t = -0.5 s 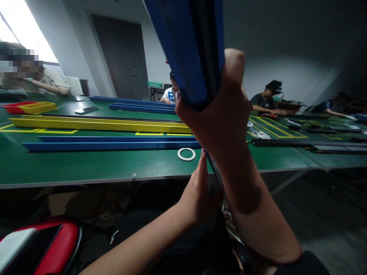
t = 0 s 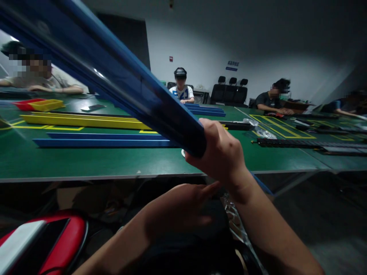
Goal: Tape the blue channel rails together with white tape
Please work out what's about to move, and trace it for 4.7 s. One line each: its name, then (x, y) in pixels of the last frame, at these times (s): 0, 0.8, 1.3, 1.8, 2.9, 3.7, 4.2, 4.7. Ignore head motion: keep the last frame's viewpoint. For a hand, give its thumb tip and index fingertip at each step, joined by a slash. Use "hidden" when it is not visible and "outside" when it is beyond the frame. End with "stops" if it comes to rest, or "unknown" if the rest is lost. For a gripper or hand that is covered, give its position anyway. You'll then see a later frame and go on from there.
blue channel rail assembly: (172, 122) (176, 155) (175, 160) (176, 163) (177, 165) stops
left hand: (218, 224)/(227, 188) (160, 159)/(162, 144) (168, 168)/(167, 151) (172, 170)/(169, 154) (174, 160)/(166, 159) (170, 160)/(165, 161) stops
right hand: (191, 149)/(199, 122) (196, 169)/(195, 151) (198, 168)/(196, 152) (195, 168)/(194, 154) (198, 155)/(200, 160) stops

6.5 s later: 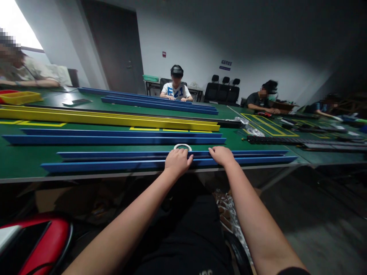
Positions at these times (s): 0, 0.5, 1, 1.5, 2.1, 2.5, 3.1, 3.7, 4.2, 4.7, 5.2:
blue channel rail assembly: (190, 161) (188, 160) (202, 160) (221, 160) (224, 159) (236, 157) (239, 158) (246, 157) stops
left hand: (192, 156)/(188, 154) (141, 153)/(140, 153) (161, 153)/(159, 156) (187, 156)/(183, 154) (149, 151)/(145, 154) (175, 153)/(169, 155) (159, 151)/(155, 154) (170, 154)/(169, 150) (167, 162)/(164, 158) (165, 164)/(162, 157) (165, 165)/(162, 157)
right hand: (209, 149)/(212, 155) (171, 153)/(176, 153) (190, 153)/(193, 155) (211, 152)/(212, 154) (192, 152)/(194, 154) (213, 151)/(213, 153) (195, 153)/(195, 152) (208, 151)/(206, 150) stops

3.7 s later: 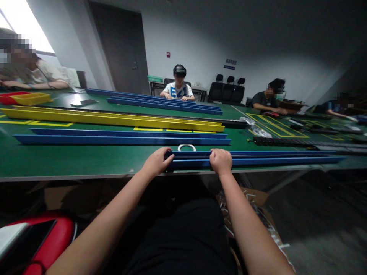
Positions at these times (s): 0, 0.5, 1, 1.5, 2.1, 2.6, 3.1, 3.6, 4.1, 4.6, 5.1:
left hand: (173, 155)/(172, 151) (170, 163)/(167, 158) (168, 166)/(165, 158) stops

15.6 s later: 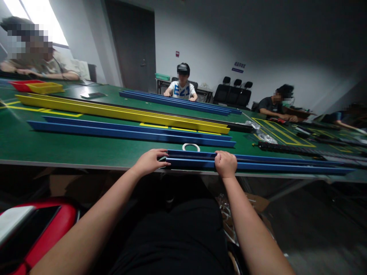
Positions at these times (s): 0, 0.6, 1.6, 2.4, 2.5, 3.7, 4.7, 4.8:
white tape strip: hidden hidden hidden hidden hidden (171, 156) (197, 154) (196, 153)
right hand: (218, 155)/(215, 153) (218, 155)/(215, 153) (219, 155)/(216, 154) (219, 155)/(215, 153) (219, 155)/(215, 153) (171, 152)/(176, 156) (205, 151)/(204, 153) (205, 150)/(204, 152)

